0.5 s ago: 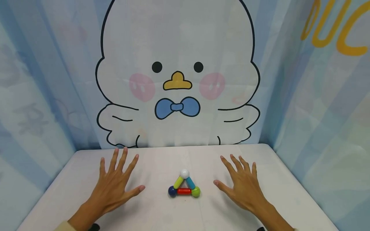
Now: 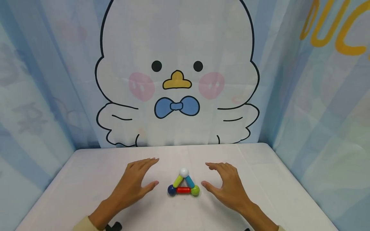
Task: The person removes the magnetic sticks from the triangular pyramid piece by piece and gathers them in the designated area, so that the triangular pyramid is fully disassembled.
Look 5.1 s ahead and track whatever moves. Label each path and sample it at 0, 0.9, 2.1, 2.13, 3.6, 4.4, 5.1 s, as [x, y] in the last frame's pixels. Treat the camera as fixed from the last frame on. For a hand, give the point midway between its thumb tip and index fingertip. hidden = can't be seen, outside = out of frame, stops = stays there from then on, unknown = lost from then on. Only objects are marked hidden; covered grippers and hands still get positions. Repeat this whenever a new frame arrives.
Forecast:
white magnetic ball: [184, 173] [184, 172] [184, 172] [183, 172] [165, 170] [158, 175] [157, 179]
red magnetic stick: hidden hidden hidden hidden [173, 172] [169, 175] [168, 177]
yellow-green magnetic stick: [178, 182] [178, 182] [177, 182] [177, 182] [169, 182] [165, 184] [164, 187]
light blue magnetic stick: [190, 182] [189, 181] [189, 179] [189, 178] [200, 180] [205, 184] [205, 190]
left hand: [160, 171] [185, 172] [186, 172] [185, 172] [169, 170] [162, 176] [160, 181]
right hand: [205, 173] [191, 179] [190, 178] [190, 178] [200, 178] [206, 184] [206, 190]

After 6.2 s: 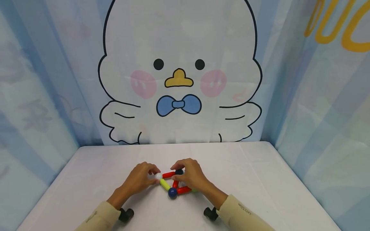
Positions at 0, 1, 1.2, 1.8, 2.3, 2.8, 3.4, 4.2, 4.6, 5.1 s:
white magnetic ball: [158, 176] [158, 176] [158, 177] [159, 177] [159, 177] [161, 178] [155, 174] [125, 163] [118, 165] [118, 165]
red magnetic stick: [168, 175] [167, 174] [170, 170] [172, 168] stops
left hand: [162, 178] [161, 178] [161, 178] [161, 178] [162, 178] [162, 179] [157, 175] [127, 163] [120, 164] [120, 164]
right hand: [173, 173] [168, 173] [170, 169] [172, 167] [168, 181] stops

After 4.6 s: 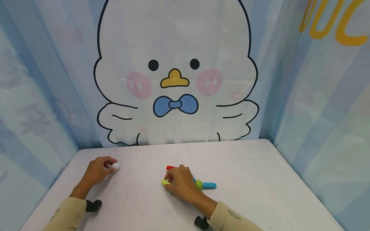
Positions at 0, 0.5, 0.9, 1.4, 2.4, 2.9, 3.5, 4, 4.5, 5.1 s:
red magnetic stick: [171, 168] [171, 168] [171, 168] [171, 168] [173, 169] [173, 170] [156, 171] [136, 175] [121, 178] [103, 188]
yellow-green magnetic stick: [165, 183] [165, 183] [165, 182] [168, 185] [168, 185] [172, 187] stops
red magnetic stick: [176, 183] [176, 183] [176, 183] [176, 183] [180, 180] stops
navy magnetic ball: [174, 192] [174, 192] [174, 192] [174, 192] [174, 192] [182, 191] stops
left hand: [118, 165] [118, 165] [121, 163] [138, 160] [173, 170] [173, 170] [157, 171] [137, 175] [122, 178] [103, 187]
right hand: [167, 182] [167, 183] [166, 181] [173, 171] [181, 168] stops

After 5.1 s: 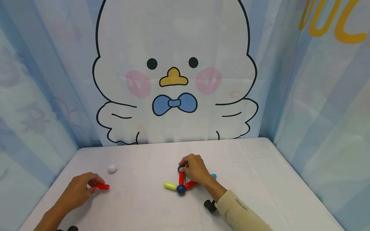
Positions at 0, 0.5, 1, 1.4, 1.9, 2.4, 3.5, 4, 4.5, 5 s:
red magnetic stick: [102, 187] [88, 192] stops
yellow-green magnetic stick: [171, 186] [171, 186] [171, 186] [171, 186] [171, 186] [170, 186] [165, 190] [139, 194] [112, 200] [97, 204]
left hand: [103, 185] [90, 192] [93, 190] [116, 182] [154, 182] [172, 184] [168, 190] [143, 195] [118, 199] [103, 203]
right hand: [180, 167] [180, 167] [181, 167] [180, 167] [180, 170] [181, 187] stops

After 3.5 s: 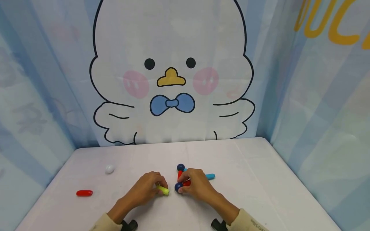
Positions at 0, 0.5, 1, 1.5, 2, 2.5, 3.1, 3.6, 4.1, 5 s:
yellow-green magnetic stick: [163, 190] [137, 194] [110, 201] [94, 204] [91, 204] stops
navy magnetic ball: [180, 167] [180, 167] [180, 167] [180, 167] [180, 167] [180, 167] [180, 167] [180, 167] [180, 167] [175, 176]
red magnetic stick: [180, 176] [180, 176] [180, 176] [180, 176] [180, 176] [180, 176] [180, 176] [180, 176] [180, 176] [180, 186]
navy magnetic ball: [179, 187] [179, 188] [178, 188] [178, 188] [178, 188] [178, 189] [179, 190] [179, 190] [179, 190] [186, 196]
left hand: [165, 190] [141, 195] [116, 199] [100, 204] [97, 203] [107, 198] [139, 190] [164, 185] [174, 176] [178, 176]
right hand: [179, 186] [179, 186] [179, 186] [179, 187] [179, 187] [179, 187] [185, 173] [187, 173] [185, 173] [184, 176]

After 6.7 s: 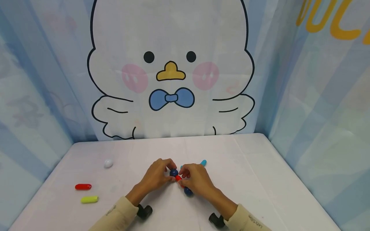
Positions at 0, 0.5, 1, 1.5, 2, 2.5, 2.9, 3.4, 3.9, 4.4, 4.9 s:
navy magnetic ball: [174, 173] [174, 172] [158, 165] [138, 156] [126, 154] stops
left hand: [177, 173] [176, 173] [162, 165] [142, 155] [130, 154] [127, 154] [128, 152] [147, 154] [176, 172] [182, 181] [180, 185]
right hand: [180, 177] [181, 177] [181, 177] [181, 177] [181, 177] [181, 177] [181, 178] [184, 177] [189, 186] stops

